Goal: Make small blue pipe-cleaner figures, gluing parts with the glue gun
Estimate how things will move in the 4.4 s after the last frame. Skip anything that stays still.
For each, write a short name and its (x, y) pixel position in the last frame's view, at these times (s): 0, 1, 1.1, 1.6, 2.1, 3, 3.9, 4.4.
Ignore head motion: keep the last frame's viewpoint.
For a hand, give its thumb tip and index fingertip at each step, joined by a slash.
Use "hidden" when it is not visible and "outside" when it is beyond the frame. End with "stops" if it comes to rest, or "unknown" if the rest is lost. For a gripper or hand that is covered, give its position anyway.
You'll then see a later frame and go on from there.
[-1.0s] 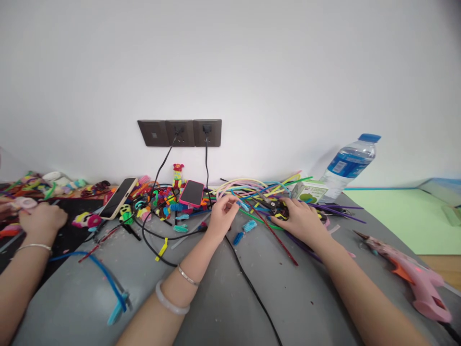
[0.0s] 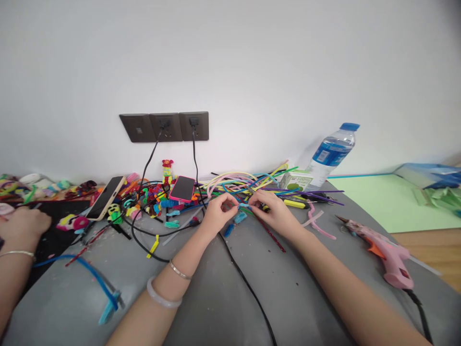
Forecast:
light blue pipe-cleaner figure: (240, 218) (240, 217) (240, 216) (240, 210) (240, 210) (243, 210) stops
left hand: (237, 208)/(238, 207) (243, 222)/(242, 216) (240, 220)/(242, 215) (243, 214)/(246, 209) (243, 214)/(245, 210) (242, 209)/(245, 211) (243, 209)/(245, 211) (241, 209)/(247, 207)

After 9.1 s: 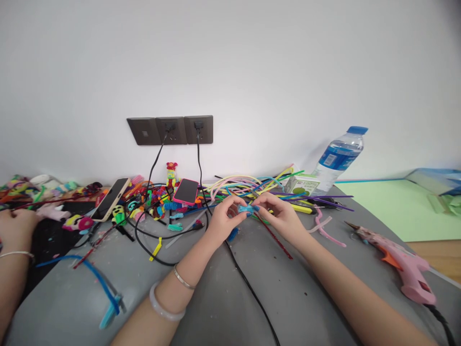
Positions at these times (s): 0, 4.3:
pink hot glue gun: (398, 259) (277, 198)
light blue pipe-cleaner figure: (246, 209) (233, 196)
short light blue pipe-cleaner piece: (252, 208) (240, 220)
left hand: (248, 213)/(246, 208) (234, 201)/(230, 194)
right hand: (255, 205)/(253, 207) (286, 199)/(271, 220)

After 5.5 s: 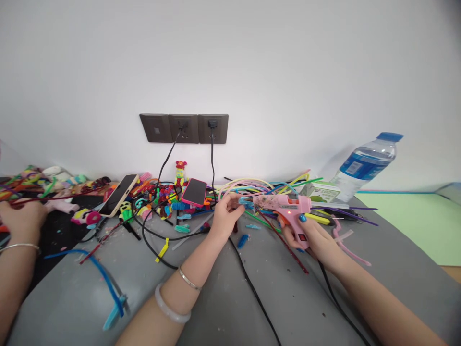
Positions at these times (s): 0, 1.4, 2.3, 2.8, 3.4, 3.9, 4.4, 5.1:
pink hot glue gun: (290, 210) (293, 209) (294, 209) (333, 193) outside (447, 275) (432, 276) (432, 276)
short light blue pipe-cleaner piece: (254, 227) (254, 227) (254, 227) (254, 227) (254, 227) (254, 227) (254, 227) (262, 204)
right hand: (296, 215)/(294, 243) (300, 214)/(290, 233) (297, 214)/(288, 230) (344, 199)/(330, 235) outside/(444, 284) (440, 265)/(444, 310) unknown

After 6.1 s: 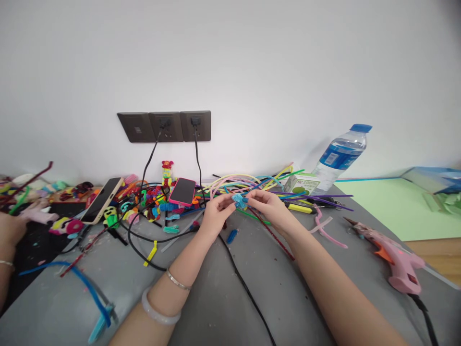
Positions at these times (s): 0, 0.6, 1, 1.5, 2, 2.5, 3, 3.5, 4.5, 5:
left hand: (240, 204)/(238, 196) (240, 204)/(238, 195) (240, 203)/(237, 196) (239, 204)/(237, 196) (237, 201)/(233, 194) (236, 201)/(233, 196) (237, 202)/(232, 198) (234, 204)/(233, 195) (232, 197)/(231, 196) (233, 197)/(231, 195)
right hand: (243, 198)/(248, 203) (243, 197)/(247, 201) (243, 198)/(250, 202) (242, 199)/(250, 203) (246, 195)/(249, 198) (243, 197)/(236, 195) (238, 201)/(237, 198) (239, 199)/(241, 198) (239, 199)/(239, 194) (243, 193)/(242, 193)

